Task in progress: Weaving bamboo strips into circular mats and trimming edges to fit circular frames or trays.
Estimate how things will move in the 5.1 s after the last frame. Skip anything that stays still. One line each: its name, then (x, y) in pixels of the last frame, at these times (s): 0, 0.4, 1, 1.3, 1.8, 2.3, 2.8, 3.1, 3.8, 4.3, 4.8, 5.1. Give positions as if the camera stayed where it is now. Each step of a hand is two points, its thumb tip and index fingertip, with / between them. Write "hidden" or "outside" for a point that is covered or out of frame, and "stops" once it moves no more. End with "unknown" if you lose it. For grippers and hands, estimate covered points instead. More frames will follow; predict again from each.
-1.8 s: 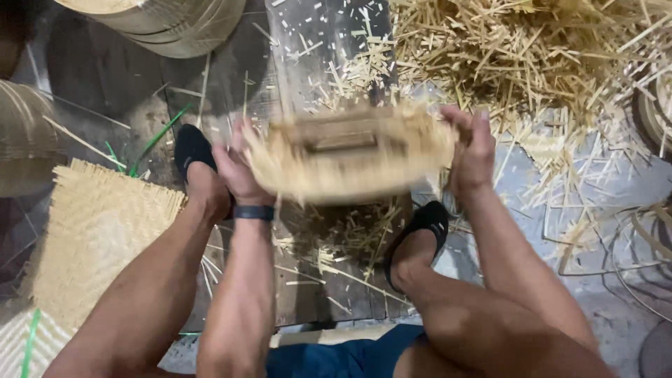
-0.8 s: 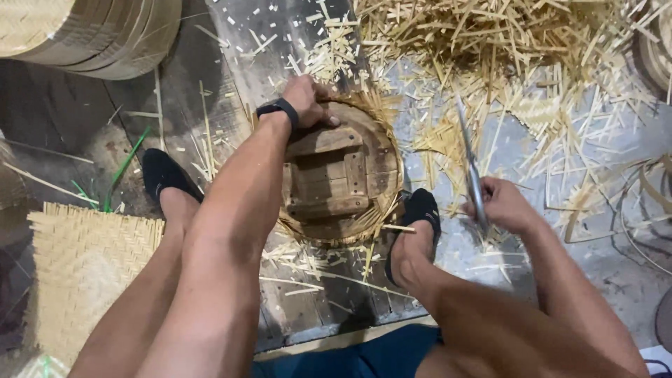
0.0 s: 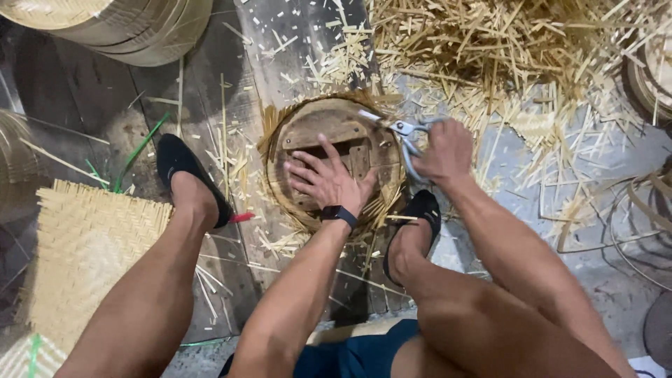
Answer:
round woven bamboo tray: (336, 164) (337, 169) (336, 172) (337, 171) (327, 171) (325, 171) (322, 168) (326, 168) (325, 172) (323, 169) (313, 165) (317, 166)
round wooden mold: (336, 163) (338, 168) (337, 172) (338, 171) (328, 172) (326, 172) (322, 168) (326, 168) (325, 172) (324, 171) (313, 165) (317, 167)
large metal scissors: (403, 129) (405, 128) (428, 136) (407, 127) (405, 133) (418, 132) (417, 134) (399, 128) (389, 119) (394, 128) (386, 117) (409, 124)
left hand: (373, 170)/(317, 135) (376, 191)/(336, 135) (352, 214)/(356, 147) (352, 215)/(360, 149) (375, 186)/(340, 133) (360, 214)/(367, 151) (379, 176)/(326, 148) (386, 181)/(340, 147) (361, 225)/(352, 168) (345, 231)/(355, 173) (362, 157)/(301, 132) (367, 177)/(323, 127)
right hand: (410, 144)/(438, 135) (416, 146)/(439, 127) (437, 154)/(453, 142) (419, 148)/(436, 129) (415, 151)/(434, 135) (433, 148)/(446, 140) (425, 151)/(444, 140) (416, 149)/(433, 135) (428, 159)/(434, 144) (403, 152)/(428, 142) (400, 146)/(409, 124) (414, 145)/(429, 129)

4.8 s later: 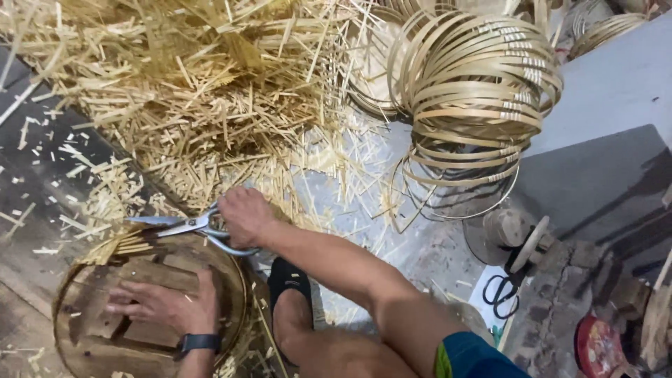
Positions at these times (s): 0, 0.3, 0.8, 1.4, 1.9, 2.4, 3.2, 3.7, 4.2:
round woven bamboo tray: (152, 310) (157, 308) (180, 296) (171, 304) (184, 296) (180, 298) (166, 265) (167, 276) (132, 270)
round wooden mold: (152, 310) (157, 309) (183, 295) (175, 302) (189, 295) (186, 297) (171, 265) (171, 273) (183, 265)
large metal scissors: (202, 223) (227, 216) (218, 213) (242, 206) (280, 179) stops
left hand: (205, 265)/(120, 285) (221, 280)/(143, 265) (239, 292)/(181, 259) (211, 332)/(203, 278) (152, 228)/(145, 222) (161, 220)/(151, 229) (181, 347)/(173, 349) (102, 329)/(104, 335) (138, 338)/(94, 306)
right hand: (238, 233)/(235, 209) (250, 225)/(254, 204) (247, 224)/(248, 196) (257, 212)/(272, 203) (252, 249)/(254, 245) (243, 250)/(248, 249) (246, 257)/(251, 255) (219, 251)/(224, 231) (192, 227)/(155, 242)

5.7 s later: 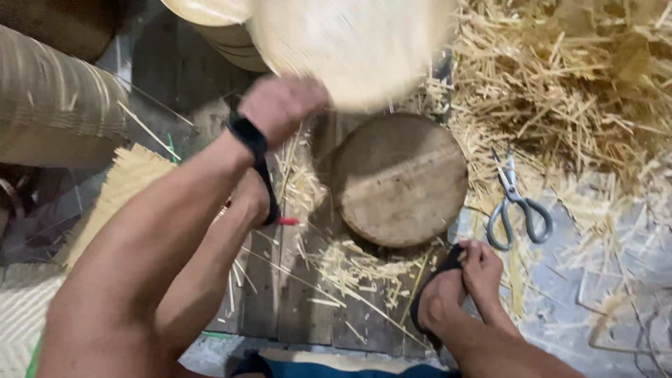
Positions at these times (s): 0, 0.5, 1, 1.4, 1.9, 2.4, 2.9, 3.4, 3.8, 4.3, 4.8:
round woven bamboo tray: (352, 37) outside outside outside hidden hidden hidden hidden hidden hidden hidden
square woven bamboo mat: (121, 194) (121, 194) (121, 194) (121, 194) (121, 194) (47, 273) (22, 244) outside outside (255, 242) (438, 196)
left hand: (313, 98)/(321, 98) (250, 15)/(254, 1) (216, 16)/(226, 2) (237, 23)/(249, 16) (205, 156)/(188, 101) (141, 252)/(142, 249) (154, 170)/(155, 182) (109, 193)/(106, 190) (69, 191)/(68, 193) (75, 143)/(78, 160) (308, 124)/(298, 138)
right hand: (474, 242)/(463, 244) (469, 247)/(458, 251) (467, 247)/(458, 249) (467, 244)/(458, 247) (464, 233)/(453, 237) (412, 247)/(405, 260) (425, 243)/(416, 251) (426, 240)/(417, 247) (429, 237)/(422, 243) (447, 237)/(436, 242) (551, 203)/(505, 192)

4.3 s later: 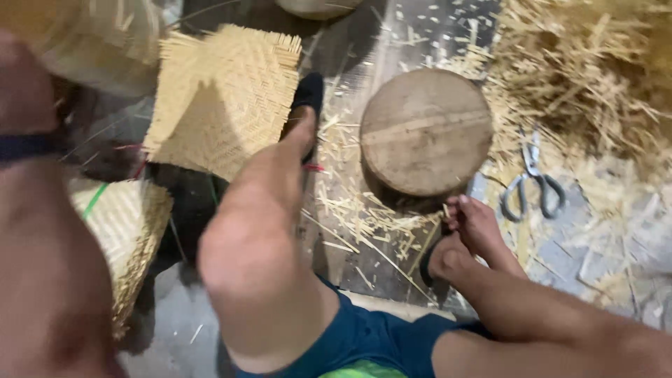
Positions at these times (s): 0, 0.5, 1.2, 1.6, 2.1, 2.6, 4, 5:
square woven bamboo mat: (321, 83) (506, 98) (439, 109) (440, 111) (439, 116) (487, 116) (443, 101) (455, 127)
left hand: (136, 41)/(134, 61) (355, 62)/(341, 76) (358, 133)/(339, 131) (405, 62)/(362, 18) (357, 142)/(346, 142) (449, 201)/(453, 200) (367, 128)/(360, 125) (394, 213)/(396, 209)
right hand: (463, 198)/(451, 202) (578, 156)/(535, 145) (426, 175)/(441, 143) (453, 169)/(469, 151) (483, 160)/(519, 139) (417, 178)/(423, 147) (421, 177)/(431, 144) (425, 183)/(436, 149)

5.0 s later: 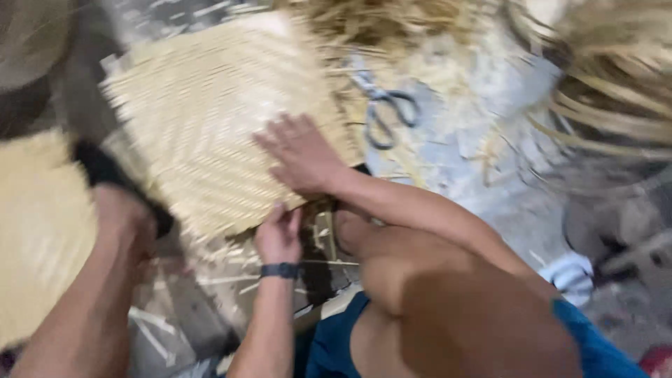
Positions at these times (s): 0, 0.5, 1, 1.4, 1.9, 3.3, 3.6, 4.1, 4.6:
square woven bamboo mat: (231, 126) (249, 112) stops
bamboo hoop: hidden hidden (489, 155) (432, 177) (437, 173) (529, 155) (418, 133) outside (393, 95)
bunch of bamboo hoops: (614, 100) (640, 104) (589, 111) (527, 134) (524, 109) stops
left hand: (280, 207)/(280, 201) (289, 206)/(292, 205) (324, 223)/(321, 219) (324, 223)/(320, 218) (318, 217)/(317, 213) (322, 53)/outside outside/(240, 7) (188, 11)/(216, 25) outside/(245, 42)
right hand: (274, 173)/(256, 134) (558, 139)/(598, 111) (518, 160)/(519, 151) (579, 150)/(573, 148) (392, 224)/(392, 222) outside outside outside outside/(513, 0)

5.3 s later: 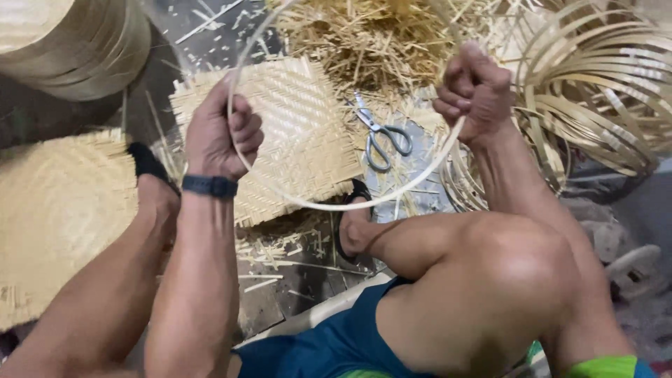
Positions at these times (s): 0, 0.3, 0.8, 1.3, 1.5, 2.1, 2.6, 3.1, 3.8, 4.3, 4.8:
square woven bamboo mat: (273, 136) (273, 136) (273, 136) (273, 136) (273, 136) (273, 136) (273, 136) (273, 136) (273, 149) (274, 151) (270, 167)
bamboo hoop: (349, 94) (331, 144) (277, 96) (266, 147) (266, 150) (263, 154) (265, 159) (264, 159) (273, 160) (271, 162) (265, 176)
left hand: (222, 79)/(236, 106) (224, 112)/(228, 145) (172, 143)/(183, 126) (196, 172)/(191, 174) (198, 172)/(193, 181) (203, 182)/(196, 180) (200, 186)/(195, 185) (206, 186)/(198, 189) (243, 100)/(240, 97) (245, 104)/(246, 96) (249, 98)/(239, 108)
right hand: (475, 40)/(455, 70) (431, 54)/(438, 93) (374, 69)/(379, 60) (329, 131)/(326, 109) (325, 127)/(325, 110) (320, 131)/(325, 126) (322, 138)/(327, 135) (329, 142)/(333, 142) (265, 216)/(255, 186) (265, 229)/(257, 193) (264, 100)/(266, 114)

